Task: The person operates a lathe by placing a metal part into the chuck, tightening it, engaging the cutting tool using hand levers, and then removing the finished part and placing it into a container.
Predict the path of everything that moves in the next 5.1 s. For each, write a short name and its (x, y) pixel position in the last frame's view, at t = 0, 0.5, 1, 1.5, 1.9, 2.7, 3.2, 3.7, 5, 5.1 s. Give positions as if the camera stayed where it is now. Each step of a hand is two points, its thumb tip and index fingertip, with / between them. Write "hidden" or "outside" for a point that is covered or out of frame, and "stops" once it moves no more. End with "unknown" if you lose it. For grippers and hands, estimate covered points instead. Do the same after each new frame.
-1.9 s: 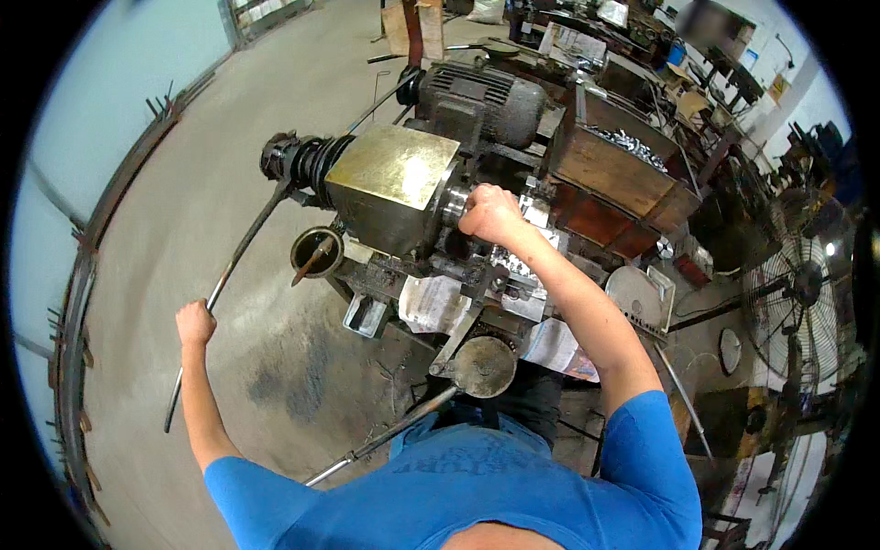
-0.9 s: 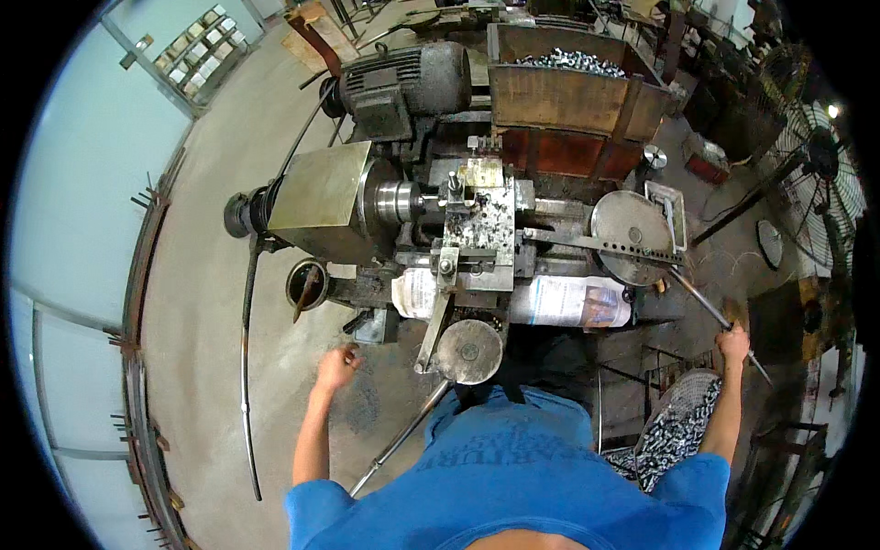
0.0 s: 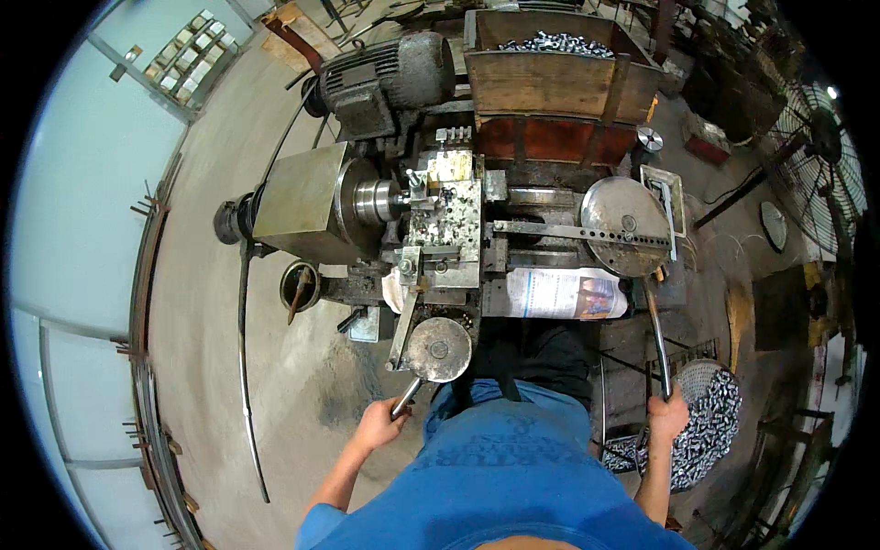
long bent metal clamping lever: (242, 351) (242, 351) (242, 351) (242, 351) (249, 350) (258, 319) (253, 291) (255, 298) (238, 376) (238, 376)
steel feed lever on large disc: (663, 363) (732, 284) stops
steel feed lever on small disc: (396, 411) (382, 431) stops
small shiny metal part: (404, 201) (404, 201) (404, 201) (404, 201) (395, 197) (528, 26) hidden hidden hidden hidden
small shiny metal part: hidden hidden hidden hidden hidden hidden hidden (692, 397) (410, 261) (395, 204)
left hand: (408, 417)/(409, 407) (357, 343)/(349, 336) (367, 322)/(358, 328) (279, 326)/(276, 319) (253, 369)/(252, 386) (277, 342)/(275, 343) (291, 338)/(296, 339) (286, 340)/(288, 339) (355, 313)/(359, 296) (302, 322)/(298, 296)
right hand: (660, 400)/(675, 388) (714, 284)/(733, 263) (647, 343)/(654, 324) (431, 219)/(420, 199) (407, 216)/(405, 202) (506, 90)/(505, 48) (678, 391)/(688, 381) (680, 405)/(685, 404) (421, 289)/(398, 267) (414, 241)/(407, 225)

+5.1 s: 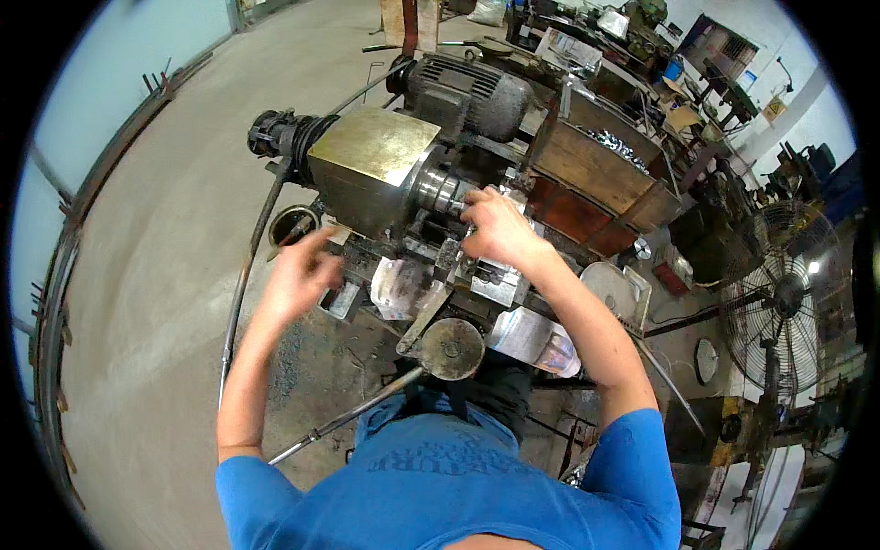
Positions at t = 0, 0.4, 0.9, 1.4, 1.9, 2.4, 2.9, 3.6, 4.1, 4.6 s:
long bent metal clamping lever: (242, 282) (245, 274) (211, 237) (206, 263) (206, 263) (206, 263) (206, 263) (206, 263) (206, 263) (229, 261)
steel feed lever on large disc: (670, 385) (670, 385) (670, 385) (670, 385) (666, 389) (603, 431) (620, 418) (670, 392) stops
steel feed lever on small disc: (346, 417) (346, 417) (346, 417) (346, 417) (346, 417) (366, 399) (366, 400) (360, 409) stops
metal lathe tool carriage: (495, 261) (495, 261) (495, 261) (495, 261) (495, 261) (514, 243) (512, 244) (504, 244) stops
small shiny metal part: (467, 206) (462, 199) (458, 194) (461, 205) (461, 205) (461, 205) (461, 205) (461, 205) (461, 205) (448, 194)
left hand: (336, 265)/(342, 238) (246, 327)/(231, 306) (178, 286)/(180, 280) (332, 305)/(325, 293) (321, 322)/(319, 311) (371, 405)/(373, 395) (365, 411)/(369, 397) (336, 295)/(321, 297) (326, 297)/(316, 289) (238, 286)/(215, 282)
right hand: (477, 245)/(474, 229) (468, 220)/(471, 213) (457, 199)/(465, 195) (599, 304)/(600, 291) (655, 395)/(664, 386) (592, 445)/(607, 440) (617, 431)/(630, 428) (581, 414)/(596, 401) (597, 323)/(602, 302) (453, 222)/(455, 213)

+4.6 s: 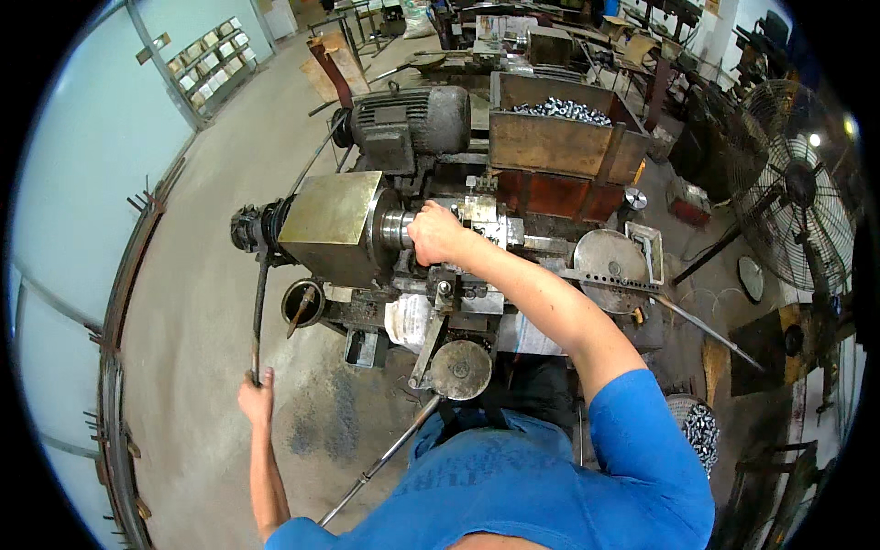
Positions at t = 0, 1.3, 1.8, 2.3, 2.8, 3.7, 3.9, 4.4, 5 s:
long bent metal clamping lever: (256, 351) (264, 300) (265, 351) (271, 350) (272, 355) (241, 354) stops
steel feed lever on large disc: (708, 330) (708, 330) (708, 330) (708, 330) (708, 330) (708, 330) (708, 330) (709, 334) (653, 393)
steel feed lever on small disc: (384, 458) (384, 458) (384, 458) (384, 458) (384, 458) (384, 458) (384, 458) (384, 458) (398, 432)
small shiny metal part: hidden hidden (683, 432) (592, 291) (432, 227) stops
left hand: (268, 370)/(248, 372) (290, 358)/(291, 360) (275, 364)/(276, 366) (284, 364)/(284, 365) (290, 402)/(275, 395) (283, 360)/(273, 358) (357, 359)/(346, 350) (345, 368)/(337, 358) (406, 441)/(407, 429)
right hand: (427, 251)/(427, 242) (667, 432)/(678, 431) (675, 428)/(678, 431) (606, 324)/(595, 300) (438, 251)/(439, 239) (447, 247)/(437, 227) (513, 265)/(502, 238) (689, 344)/(701, 319) (645, 417)/(660, 410)

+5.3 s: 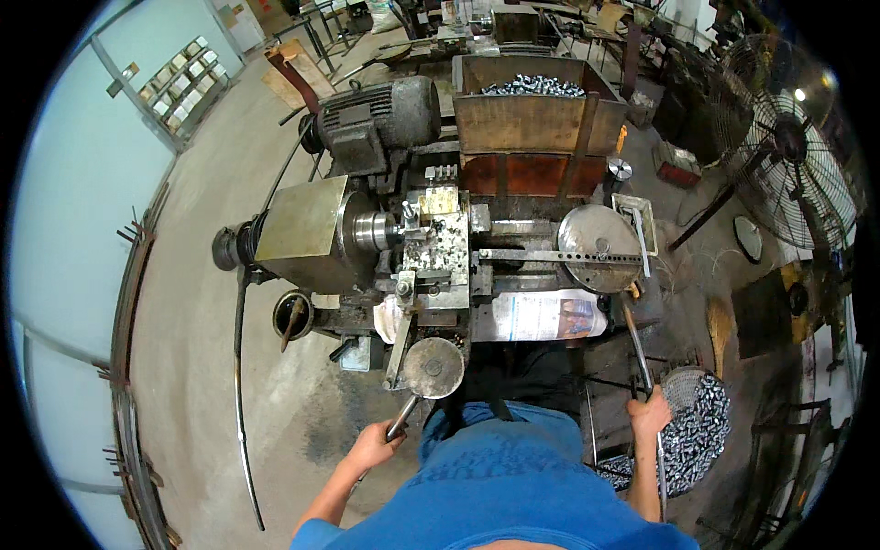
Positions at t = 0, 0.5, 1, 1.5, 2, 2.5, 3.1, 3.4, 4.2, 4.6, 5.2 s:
long bent metal clamping lever: (238, 378) (238, 378) (238, 378) (238, 378) (245, 361) (259, 369) (248, 319) (243, 314) (259, 364) (261, 360) (265, 367)
steel feed lever on large disc: (645, 379) (703, 309) stops
small shiny metal part: (399, 230) (399, 230) (399, 230) (399, 230) (388, 228) (437, 139) hidden hidden hidden hidden hidden
small shiny metal part: hidden hidden hidden hidden hidden hidden hidden hidden (681, 344) (413, 227) (399, 215)
left hand: (403, 438)/(403, 429) (379, 410)/(387, 402) (354, 349)/(346, 362) (351, 366)/(343, 360) (260, 387)/(246, 390) (274, 394)/(272, 385) (278, 377)/(275, 375) (267, 370)/(266, 371) (275, 387)/(275, 382) (278, 396)/(270, 391) (283, 417)/(274, 416)
right hand: (640, 403)/(653, 395) (701, 313)/(715, 301) (636, 364)/(645, 347) (563, 260)/(560, 232) (404, 254)/(401, 241) (449, 167)/(450, 152) (622, 377)/(637, 359) (677, 399)/(683, 398) (671, 362)/(678, 350) (433, 269)/(418, 244) (389, 237)/(395, 223)

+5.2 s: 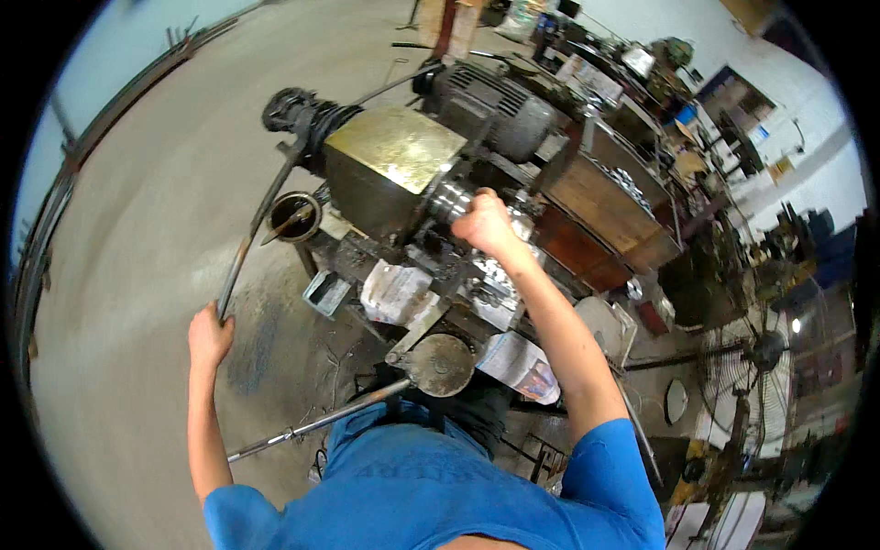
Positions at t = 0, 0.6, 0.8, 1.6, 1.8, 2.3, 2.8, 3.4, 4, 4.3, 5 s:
long bent metal clamping lever: (241, 254) (198, 224) (204, 233) (204, 233) (204, 233) (204, 233) (204, 233) (204, 233) (204, 233) (224, 220) (250, 224)
steel feed lever on large disc: (638, 428) (638, 428) (638, 428) (623, 429) (595, 454) (572, 459) (629, 424) (644, 431) stops
steel feed lever on small disc: (320, 422) (320, 422) (320, 422) (320, 422) (326, 412) (348, 398) (332, 410) stops
metal lathe tool carriage: (496, 271) (496, 271) (496, 271) (465, 254) (465, 253) (493, 259) (478, 258) (500, 266) stops
small shiny metal part: (474, 208) (474, 215) (473, 220) (473, 220) (473, 220) (473, 220) (473, 220) (473, 220) (473, 220) (451, 204) (649, 178)
left hand: (229, 319)/(218, 310) (183, 252)/(179, 241) (258, 269)/(252, 261) (309, 333)/(309, 320) (344, 394)/(344, 388) (368, 404)/(354, 394) (339, 365)/(341, 357) (331, 290)/(316, 293) (267, 260)/(269, 246) (218, 260)/(199, 260) (243, 274)/(245, 266)
right hand: (463, 222)/(472, 213) (474, 232)/(474, 223) (525, 272)/(527, 253) (622, 441)/(629, 436) (585, 466)/(598, 463) (553, 478)/(564, 478) (627, 429)/(635, 429) (551, 438)/(563, 427) (492, 265)/(491, 237) (449, 235)/(453, 223) (630, 205)/(647, 185)

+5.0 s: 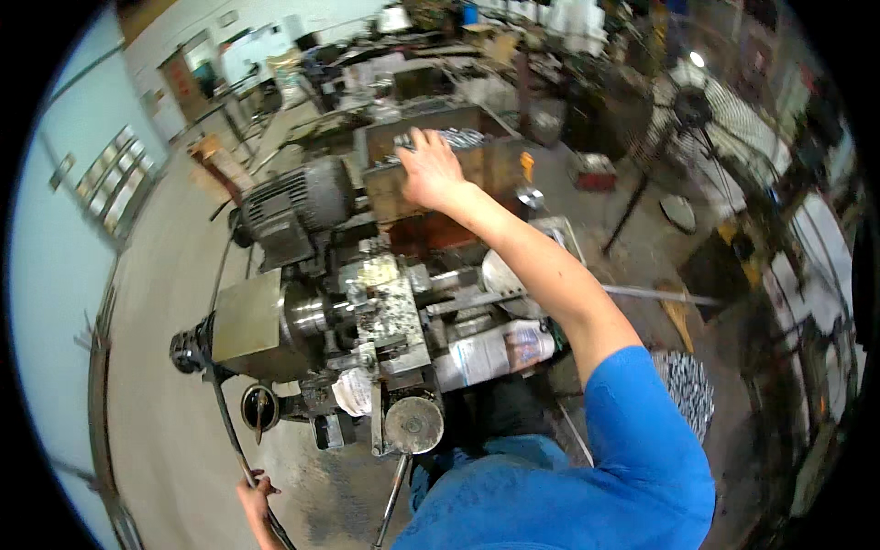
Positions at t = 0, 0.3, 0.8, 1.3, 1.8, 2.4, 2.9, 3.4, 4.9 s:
long bent metal clamping lever: (236, 447) (238, 436) (237, 443) (234, 453) (239, 459) (244, 470) (246, 467) (212, 477) (227, 484)
steel feed lever on large disc: (652, 294) (652, 294) (652, 294) (652, 294) (652, 294) (652, 294) (652, 294) (652, 294) (610, 372)
small shiny metal part: hidden hidden (652, 393) (648, 379) (572, 310) (363, 281) (365, 278) (365, 276) (336, 315)
left hand: (264, 480)/(261, 474) (262, 492)/(260, 483) (252, 478)/(253, 473) (255, 479)/(255, 478) (266, 480)/(265, 479) (285, 515)/(270, 511) (285, 513)/(271, 511) (221, 518)/(217, 512) (332, 491)/(328, 485)
right hand: (408, 180)/(403, 149) (495, 316)/(490, 282) (651, 389)/(656, 392) (645, 382)/(654, 382) (569, 344)/(562, 329) (351, 325)/(348, 314) (339, 325)/(340, 315) (328, 321)/(330, 310) (611, 396)/(622, 383)

